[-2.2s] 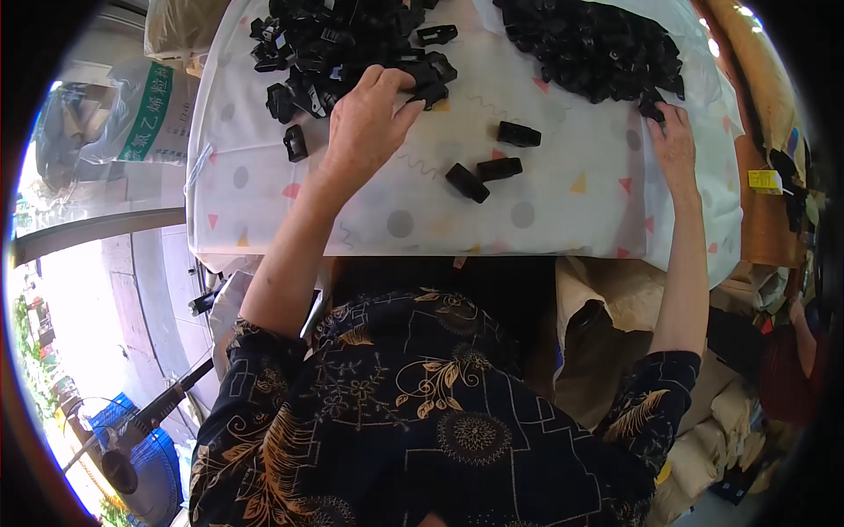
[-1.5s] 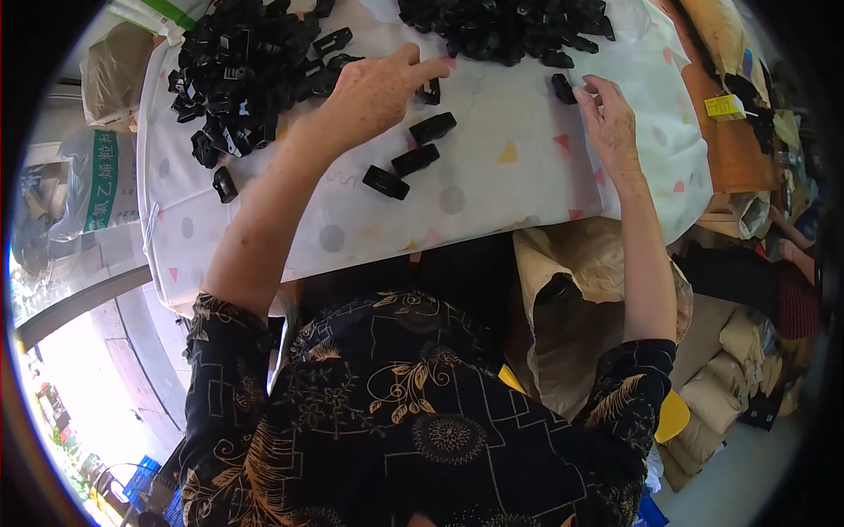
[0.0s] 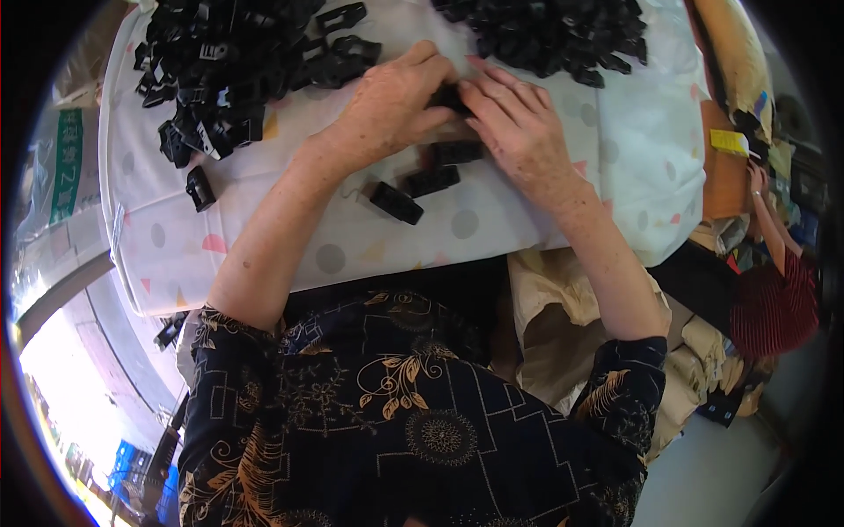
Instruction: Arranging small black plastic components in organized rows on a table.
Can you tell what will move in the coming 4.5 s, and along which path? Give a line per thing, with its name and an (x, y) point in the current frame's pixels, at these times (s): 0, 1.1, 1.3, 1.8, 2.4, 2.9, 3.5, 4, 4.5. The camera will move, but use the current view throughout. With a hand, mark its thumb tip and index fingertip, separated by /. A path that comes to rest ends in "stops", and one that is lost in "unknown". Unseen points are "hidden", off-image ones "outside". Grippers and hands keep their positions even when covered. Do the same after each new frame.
black plastic buckle: (448, 97) (462, 132) stops
black plastic buckle: hidden (414, 57) (450, 57) (459, 88) (475, 88) (479, 90) (463, 76) (475, 87) (448, 113)
small black plastic insert: hidden (566, 74) (553, 90) (554, 97) (509, 85) hidden hidden hidden hidden
left hand: (446, 109)/(447, 80) (410, 72)/(405, 47) (451, 66)/(449, 43) (435, 70)/(479, 81) (459, 97)/(466, 70) (466, 100)/(472, 73) (456, 84)/(468, 56) (452, 99)/(458, 75) (440, 127)/(433, 102)
right hand: (476, 120)/(466, 88) (570, 79)/(572, 62) (568, 82)/(567, 70) (559, 111)/(557, 89) (516, 98)/(512, 74) (496, 102)/(492, 80) (498, 100)/(477, 72) (484, 65)/(474, 47) (450, 58)/(424, 39)

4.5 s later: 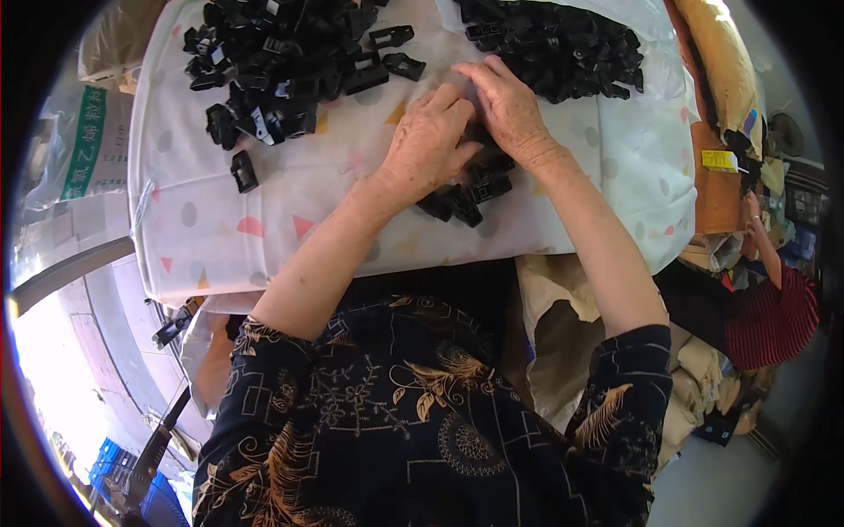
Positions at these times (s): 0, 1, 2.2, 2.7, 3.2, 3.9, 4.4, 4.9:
handful of black plastic buckles: (472, 178) (497, 155) hidden hidden hidden hidden hidden hidden
black plastic buckle: (244, 171) (244, 171) (307, 172) (363, 222) (432, 204) (415, 209) (420, 210) (442, 208)
small black plastic insert: hidden hidden hidden (577, 100) (533, 158) (445, 199) hidden hidden
small black plastic insert: hidden hidden hidden hidden (516, 107) (516, 107) (516, 107) (500, 96)
left hand: (469, 147)/(465, 124) (467, 195)/(476, 180) (311, 169)/(306, 139) (346, 225)/(342, 220) (410, 224)/(423, 210) (410, 213)/(415, 185) (413, 218)/(421, 188) (376, 72)/(371, 54)
right hand: (481, 86)/(461, 67) (497, 169)/(478, 138) (579, 116)/(582, 106) (565, 97)/(577, 86) (550, 153)/(548, 138) (463, 205)/(454, 184) (452, 214)/(441, 196) (512, 104)/(501, 83)

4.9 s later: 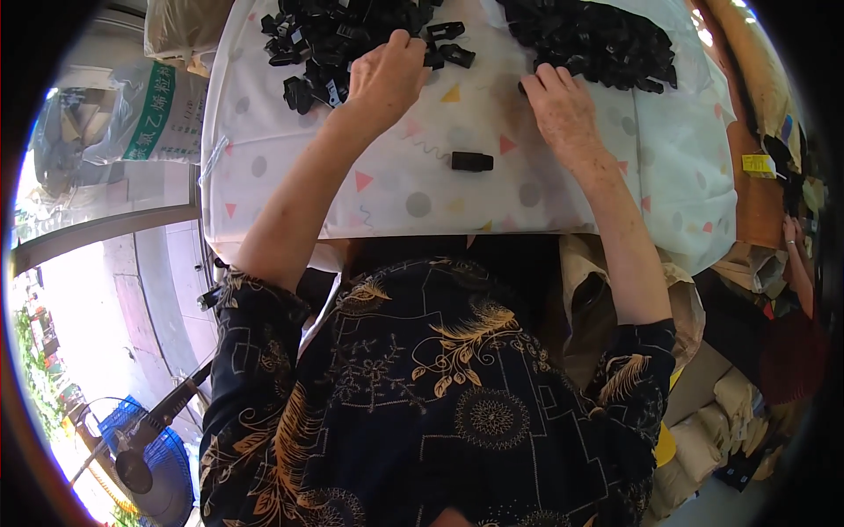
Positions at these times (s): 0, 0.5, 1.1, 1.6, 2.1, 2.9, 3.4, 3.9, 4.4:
black plastic buckle: (430, 59) (474, 93) (470, 113) (477, 117) (490, 130) (481, 123) (495, 132) stops
black plastic buckle: (456, 55) (456, 55) (456, 55) (456, 55) (456, 55) (456, 55) (466, 60) (498, 73) (499, 100)
small black plastic insert: (526, 87) (535, 106) (507, 110) (534, 116) (538, 127) hidden hidden hidden hidden
small black plastic insert: (570, 94) (570, 94) (570, 94) (570, 94) (570, 94) (570, 94) (563, 97) (564, 107) (562, 117)
left hand: (423, 69)/(419, 54) (469, 94)/(465, 80) (464, 133)/(464, 111) (475, 145)/(475, 119) (481, 130)/(507, 119) (486, 152)/(494, 126) (458, 62)/(469, 52) (496, 83)/(497, 63) (488, 112)/(486, 89)
right hand: (541, 96)/(529, 78) (543, 103)/(536, 88) (519, 121)/(515, 101) (542, 130)/(539, 113) (550, 139)/(549, 122) (513, 158)/(505, 132) (566, 122)/(561, 94) (570, 132)/(567, 116) (566, 136)/(564, 122)

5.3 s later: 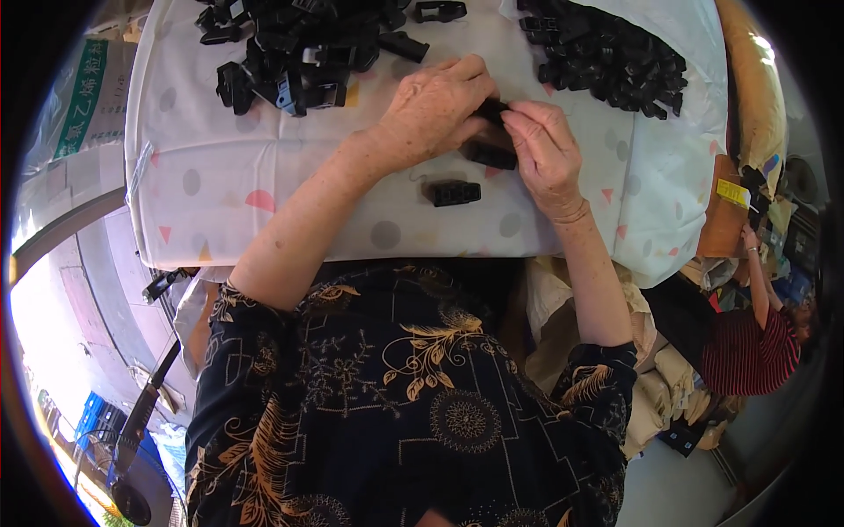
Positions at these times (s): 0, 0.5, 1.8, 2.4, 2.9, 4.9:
black plastic buckle: (492, 112) (489, 113) (477, 172) stops
black plastic buckle: (439, 12) (439, 12) (506, 111) (510, 121) (507, 117) (505, 134)
left hand: (479, 122)/(487, 98) (474, 115)/(486, 89) (486, 110)/(499, 85) (492, 127)/(503, 103) (483, 133)/(502, 107) (473, 142)/(491, 119)
right hand: (512, 124)/(510, 114) (514, 136)/(505, 120) (517, 121)/(520, 103) (523, 134)/(521, 116) (511, 141)/(513, 128) (498, 154)/(503, 132)

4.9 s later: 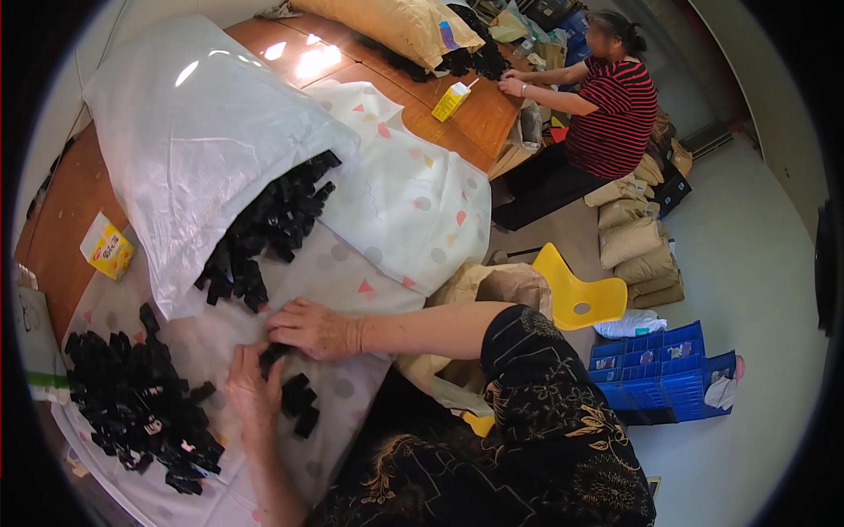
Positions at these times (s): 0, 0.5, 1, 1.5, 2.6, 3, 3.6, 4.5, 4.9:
black plastic buckle: (273, 354) (286, 390) (290, 411) stops
black plastic buckle: (200, 393) (200, 393) (199, 383) (225, 355) (275, 346) (280, 344) (279, 352) (289, 366) (289, 366)
black plastic buckle: hidden hidden hidden hidden hidden hidden hidden (151, 318) (175, 308)
small black plastic insert: hidden hidden (289, 209) (279, 251) (284, 265) (287, 322) hidden hidden hidden
small black plastic insert: hidden hidden hidden hidden hidden hidden hidden (272, 257) (261, 274)
left hand: (277, 366)/(265, 347) (282, 384)/(266, 369) (192, 400)/(178, 384) (220, 357)/(213, 350) (266, 346)/(266, 318) (273, 350)/(270, 329) (282, 353)/(269, 335) (156, 313)/(147, 311) (167, 311)/(162, 297)
right hand: (293, 353)/(277, 343) (293, 316)/(277, 318) (282, 219)/(284, 198) (284, 257)/(277, 241) (296, 274)/(285, 263) (303, 321)/(286, 314) (297, 336)/(282, 334) (263, 268)/(268, 248) (266, 278)/(254, 259)

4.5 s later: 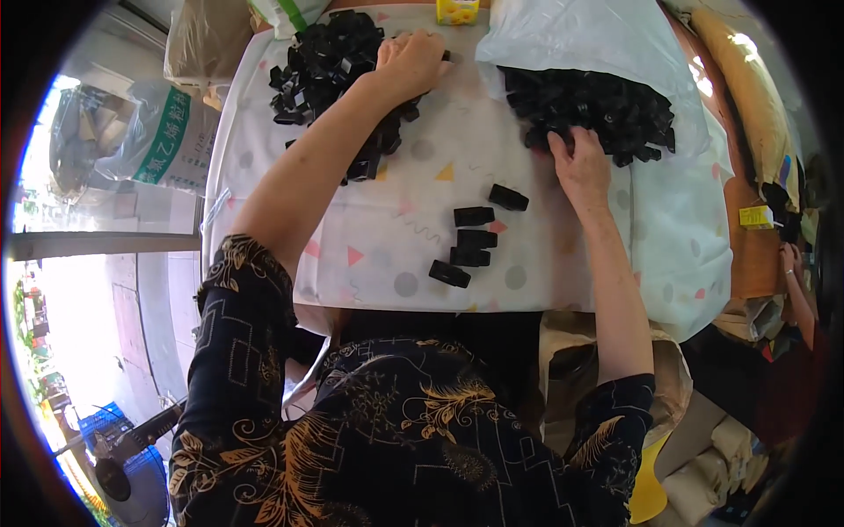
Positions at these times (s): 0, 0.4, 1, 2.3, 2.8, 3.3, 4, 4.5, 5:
black plastic buckle: (442, 55) (466, 76) (483, 144) (491, 164) (497, 207) stops
black plastic buckle: hidden hidden hidden hidden (461, 167) (474, 133) (506, 164) (519, 163) (514, 170)
small black plastic insert: (567, 138) (553, 134) (512, 160) hidden hidden hidden hidden hidden hidden
small black plastic insert: hidden hidden hidden hidden (571, 130) (535, 151) hidden hidden hidden
left hand: (443, 63)/(435, 56) (449, 74)/(456, 65) (475, 145)/(477, 129) (489, 170)/(492, 149) (443, 147)/(450, 129) (461, 136)/(472, 119) (495, 170)/(502, 148) (491, 157)/(504, 136) (507, 136)/(512, 122)
right hand: (554, 135)/(570, 131) (551, 141)/(560, 119) (529, 168)/(519, 154) (533, 180)/(511, 158) (574, 134)/(574, 120) (537, 153)/(541, 140) (520, 174)/(518, 154) (537, 179)/(528, 156) (563, 134)/(552, 113)

